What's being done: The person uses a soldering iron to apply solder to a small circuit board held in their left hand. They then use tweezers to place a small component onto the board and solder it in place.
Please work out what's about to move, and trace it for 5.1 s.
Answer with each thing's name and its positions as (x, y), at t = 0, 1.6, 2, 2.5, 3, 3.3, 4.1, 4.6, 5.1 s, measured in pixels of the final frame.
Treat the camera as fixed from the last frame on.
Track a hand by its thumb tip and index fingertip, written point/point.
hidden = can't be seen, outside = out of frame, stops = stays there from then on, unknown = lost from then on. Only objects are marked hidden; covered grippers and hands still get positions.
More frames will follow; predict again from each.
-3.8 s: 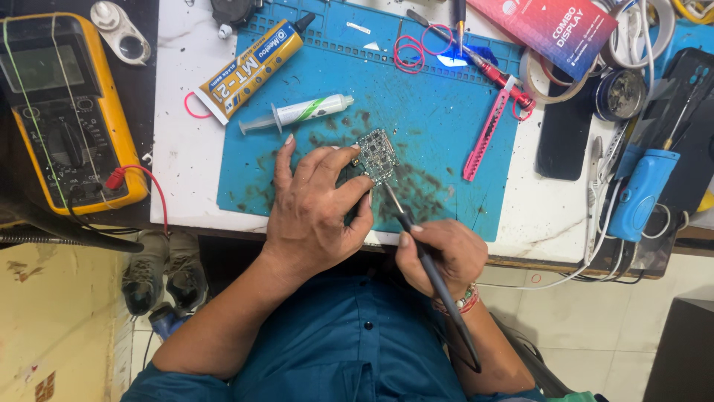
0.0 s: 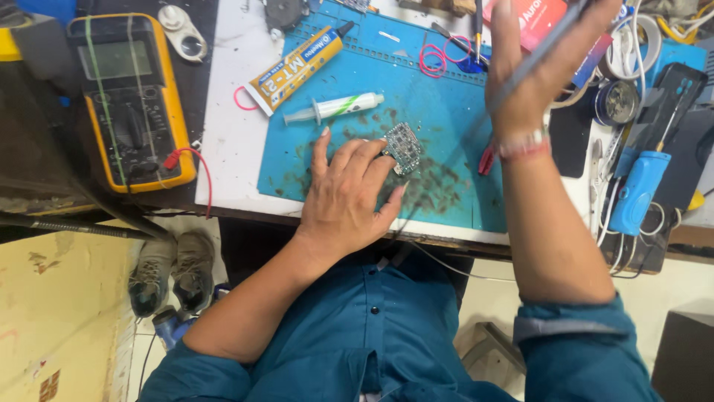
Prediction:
soldering iron with dark grey handle: (538, 54) (439, 36) (489, 170) (475, 223) (465, 234) (461, 233) (461, 233) (486, 228) (434, 201)
small circuit board: (402, 147) (407, 154) (409, 153) (417, 158) (417, 163) (416, 162) (416, 161) (415, 160) (423, 161)
left hand: (400, 191)/(389, 162) (403, 193)/(396, 164) (405, 196)/(397, 165) (416, 188)/(402, 138) (410, 196)/(399, 147) (409, 193)/(399, 148) (408, 192)/(399, 149) (409, 190)/(399, 147) (440, 217)/(437, 207)
right hand: (501, 20)/outside (397, 43)/outside (473, 155)/(475, 124) (461, 203)/(469, 192) (448, 214)/(460, 210) (445, 215)/(456, 210) (444, 212)/(454, 207) (464, 208)/(470, 194) (507, 185)/(538, 155)

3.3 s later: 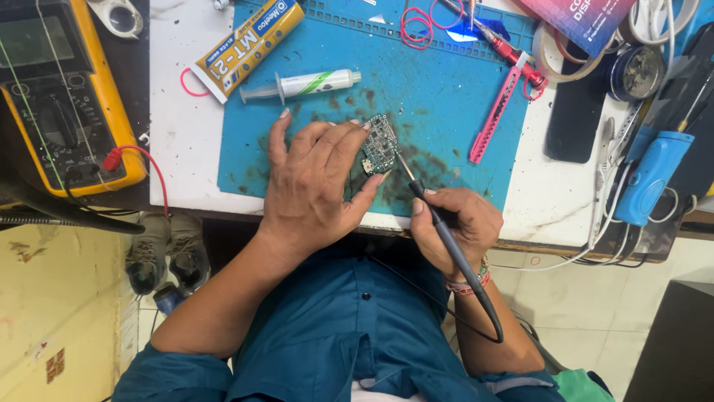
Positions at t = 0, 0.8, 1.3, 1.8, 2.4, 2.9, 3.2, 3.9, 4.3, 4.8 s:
soldering iron with dark grey handle: (437, 221) (436, 221) (464, 216) (403, 188) (379, 157) (389, 162) (385, 164) (389, 168) (388, 161) (478, 200)
black phone screen: (576, 114) (576, 114) (576, 114) (576, 114) (576, 114) (576, 114) (576, 114) (711, 68) (647, 36) (647, 36)
left hand: (377, 178)/(362, 127) (376, 177)/(362, 128) (377, 174)/(363, 125) (409, 207)/(407, 195) (386, 182)/(381, 175) (397, 185)/(386, 177) (392, 187)/(376, 181) (397, 189)/(382, 183) (392, 187)/(387, 168) (395, 194)/(364, 129)
right hand: (421, 200)/(432, 195) (418, 198)/(430, 192) (440, 194)/(447, 177) (492, 164)/(529, 130) (655, 117)/(672, 115) (623, 121)/(651, 114) (557, 128)/(587, 120) outside (435, 176)/(428, 168) (463, 195)/(481, 158)

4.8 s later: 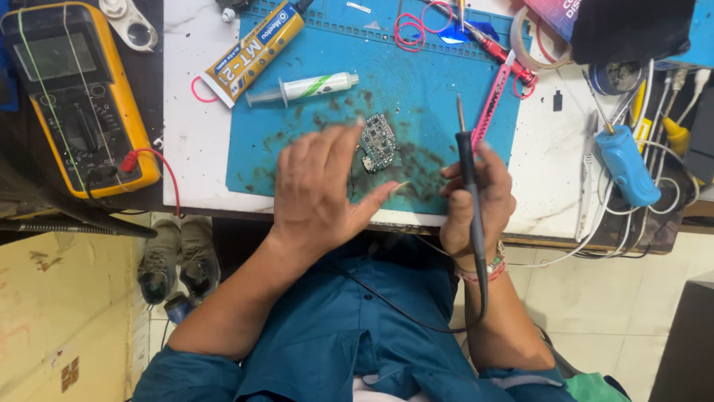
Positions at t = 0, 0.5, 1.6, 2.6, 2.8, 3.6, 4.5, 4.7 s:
soldering iron with dark grey handle: (472, 190) (454, 206) (441, 218) (441, 218) (441, 218) (445, 219) (440, 218) (438, 217)
white syringe with green label: (310, 87) (310, 87) (310, 87) (310, 87) (310, 87) (292, 42) (291, 56) (291, 56)
left hand: (390, 187)/(356, 125) (365, 171)/(375, 115) (372, 178)/(375, 132) (372, 179)/(377, 133) (373, 179)/(378, 133) (349, 120)/(329, 67) (376, 168)/(370, 120) (375, 168)/(374, 120)
right hand: (456, 186)/(473, 149) (438, 190)/(448, 178) (425, 199)/(435, 197) (425, 197)/(435, 195) (424, 198)/(434, 194) (424, 196)/(436, 192) stops

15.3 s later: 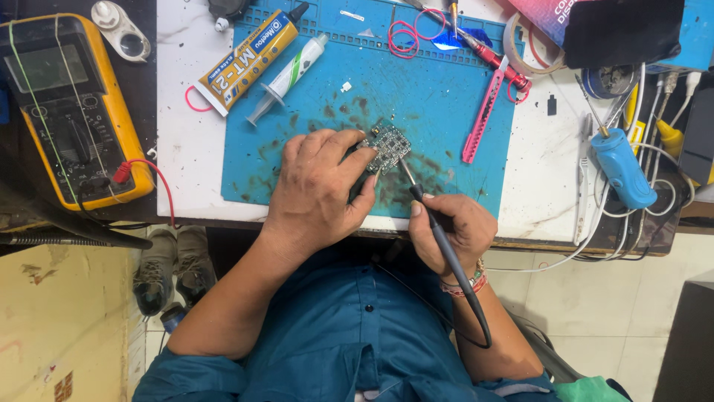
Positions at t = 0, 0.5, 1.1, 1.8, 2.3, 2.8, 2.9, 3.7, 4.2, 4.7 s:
soldering iron with dark grey handle: (435, 226) (436, 226) (435, 227) (442, 206) (434, 209) stops
left hand: (372, 181)/(370, 150) (371, 181)/(369, 151) (374, 180)/(371, 128) (383, 183)/(372, 144) (376, 185)/(372, 148) stops
right hand: (418, 202)/(428, 200) (420, 204)/(432, 200) (417, 205)/(429, 200) (422, 188)/(431, 179) (414, 189)/(424, 182) stops

